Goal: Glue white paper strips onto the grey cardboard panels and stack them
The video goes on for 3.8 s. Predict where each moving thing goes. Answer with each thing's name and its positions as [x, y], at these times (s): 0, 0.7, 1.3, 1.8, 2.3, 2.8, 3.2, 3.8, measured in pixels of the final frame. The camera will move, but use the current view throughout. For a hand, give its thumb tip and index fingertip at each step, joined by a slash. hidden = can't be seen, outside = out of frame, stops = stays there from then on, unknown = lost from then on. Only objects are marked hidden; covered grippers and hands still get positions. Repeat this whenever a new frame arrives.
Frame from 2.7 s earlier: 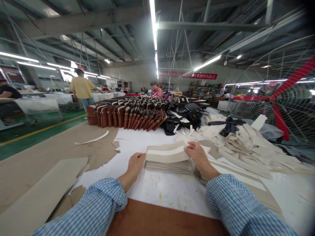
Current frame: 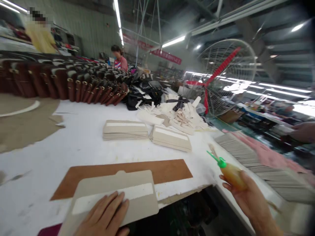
grey cardboard panel: hidden [129, 204] [126, 205] [128, 203] [128, 203] [124, 203] [123, 202] [121, 202]
glue bottle with green nozzle: [233, 176] [104, 180] [77, 182] [68, 182] [81, 178] [107, 173] [128, 170] [161, 167]
right hand: [238, 170]/[231, 169] [121, 177]/[126, 164] [106, 176]/[107, 166] [99, 177]/[98, 170] [106, 175]/[106, 168] [123, 171]/[124, 164] [138, 168]/[139, 161] [164, 165]/[166, 161]

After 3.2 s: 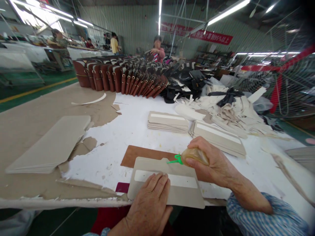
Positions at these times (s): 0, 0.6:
glue bottle with green nozzle: [195, 157] [224, 165]
left hand: [172, 207]/[171, 181] [165, 202]/[171, 181]
right hand: [187, 158]/[188, 151] [215, 163]/[216, 158]

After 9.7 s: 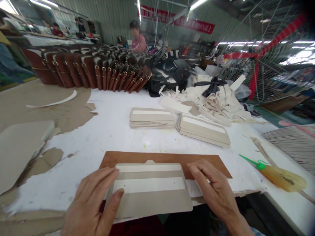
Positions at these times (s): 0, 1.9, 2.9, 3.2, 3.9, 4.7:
grey cardboard panel: [150, 188] [180, 155] [207, 128] stops
grey cardboard panel: [152, 115] [152, 115] [149, 114] [148, 113] [153, 136] [147, 183]
white paper strip: [149, 168] [180, 136] [206, 123] stops
left hand: [116, 192]/[118, 174] [142, 155]/[143, 137] [135, 120]/[132, 118] [136, 119]/[133, 117] [120, 143]/[116, 138] [109, 196]/[109, 182]
right hand: [191, 169]/[187, 172] [212, 153]/[211, 142] [163, 116]/[165, 114] [164, 114]/[166, 114] [181, 140]/[186, 132] [181, 192]/[179, 189]

